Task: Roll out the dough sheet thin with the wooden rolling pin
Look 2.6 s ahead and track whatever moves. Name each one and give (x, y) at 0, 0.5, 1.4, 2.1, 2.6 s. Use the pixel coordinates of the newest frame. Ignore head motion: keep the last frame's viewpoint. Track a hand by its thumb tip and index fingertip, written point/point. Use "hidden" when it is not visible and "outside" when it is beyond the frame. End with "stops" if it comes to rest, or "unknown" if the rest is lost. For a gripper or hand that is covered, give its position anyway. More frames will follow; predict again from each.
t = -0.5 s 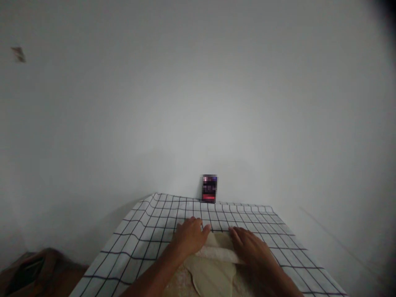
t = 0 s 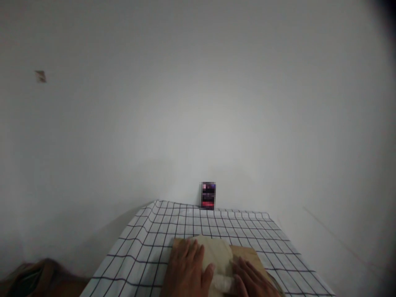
wooden rolling pin: (220, 283) (219, 284) (216, 267) (217, 263) (216, 260)
left hand: (209, 268)/(204, 249) (210, 273)/(207, 251) (210, 248)/(206, 237) (211, 242)/(205, 233) (210, 237)/(203, 230)

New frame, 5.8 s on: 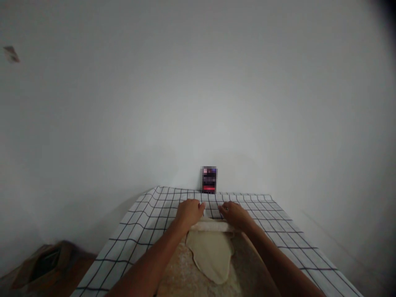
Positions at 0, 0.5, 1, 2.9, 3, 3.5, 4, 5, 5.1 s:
wooden rolling pin: (213, 226) (214, 238) (213, 237) (216, 255) (215, 267) (215, 236) (215, 226) (217, 246) (217, 237)
left hand: (205, 203)/(199, 211) (206, 217)/(203, 215) (204, 217)/(201, 216) (200, 255)/(202, 237) (200, 274)/(203, 247) (207, 216)/(204, 210) (207, 203)/(201, 200) (210, 237)/(208, 223) (210, 221)/(207, 215)
right hand: (219, 205)/(223, 213) (232, 232)/(227, 228) (226, 224)/(224, 222) (235, 255)/(233, 241) (234, 271)/(233, 248) (228, 216)/(227, 216) (225, 205)/(225, 206) (230, 240)/(229, 231) (230, 221)/(230, 228)

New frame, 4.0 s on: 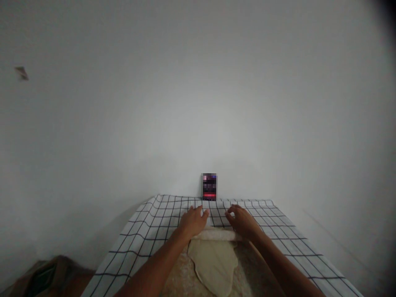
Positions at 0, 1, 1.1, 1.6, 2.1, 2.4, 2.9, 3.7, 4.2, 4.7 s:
wooden rolling pin: (217, 235) (220, 256) (220, 246) (217, 232) (221, 253) (223, 279) (215, 253) (215, 244) (217, 280) (216, 256)
left hand: (208, 211)/(203, 208) (213, 247)/(210, 232) (211, 230)/(209, 223) (208, 208)/(204, 215) (209, 247)/(209, 233) outside/(215, 269) (206, 241)/(206, 229) (203, 224)/(200, 214) (204, 292)/(208, 257) (208, 249)/(205, 233)
right hand: (227, 212)/(227, 214) (233, 250)/(231, 240) (232, 229)/(232, 237) (226, 213)/(230, 223) (239, 251)/(234, 248) (242, 288)/(239, 275) (228, 242)/(225, 236) (227, 230)/(224, 227) outside/(225, 268) (228, 252)/(223, 238)

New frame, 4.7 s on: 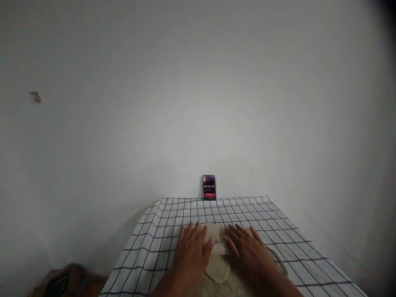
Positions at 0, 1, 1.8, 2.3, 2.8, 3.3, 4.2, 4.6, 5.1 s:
wooden rolling pin: (218, 248) (218, 241) (219, 252) (215, 227) (216, 229) (220, 238) (241, 202) (248, 203) (247, 203)
pale dough sheet: (215, 248) (215, 248) (215, 248) (215, 248) (215, 248) (215, 248) (217, 258) (217, 249) (219, 259)
left hand: (210, 242)/(207, 229) (207, 229)/(207, 221) (212, 245)/(210, 232) (207, 205)/(204, 218) (208, 212)/(204, 221) (209, 229)/(207, 225) (214, 234)/(209, 238) (208, 236)/(207, 234) (214, 239)/(210, 237)
right hand: (227, 243)/(223, 233) (227, 229)/(225, 226) (226, 240)/(225, 233) (220, 210)/(226, 217) (223, 216)/(225, 221) (231, 239)/(226, 232) (243, 212)/(246, 222) (249, 214)/(251, 225) (249, 215)/(252, 226)

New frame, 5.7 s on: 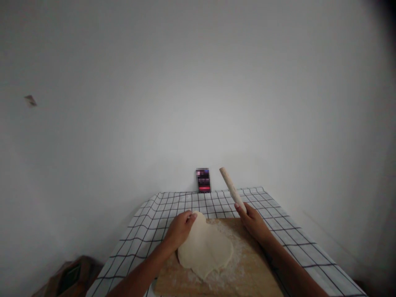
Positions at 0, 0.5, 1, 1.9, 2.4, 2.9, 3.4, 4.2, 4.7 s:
wooden rolling pin: (234, 192) (234, 193) (233, 193) (234, 192) (229, 203) (214, 262) (216, 252) (216, 256) (213, 241)
left hand: (195, 212)/(193, 221) (229, 260)/(231, 237) (253, 262)/(251, 237) (209, 233)/(206, 220) (206, 238)/(212, 236) (204, 242)/(206, 229) (203, 231)/(203, 222) (205, 239)/(203, 225) (202, 218)/(198, 214)
right hand: (235, 205)/(240, 215) (235, 205)/(239, 214) (235, 205)/(240, 215) (235, 205)/(240, 215) (236, 212)/(247, 223) (222, 257)/(233, 261) (227, 235)/(222, 228) (226, 235)/(223, 227) (217, 215)/(217, 218)

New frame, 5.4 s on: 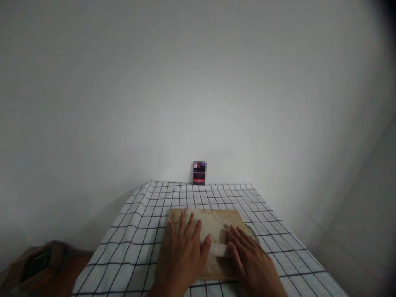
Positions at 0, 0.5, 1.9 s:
wooden rolling pin: (213, 249) (208, 226) (213, 238)
left hand: (209, 237)/(204, 222) (203, 205)/(199, 204) (205, 231)/(203, 220)
right hand: (229, 246)/(223, 230) (216, 204)/(216, 207) (231, 224)/(229, 231)

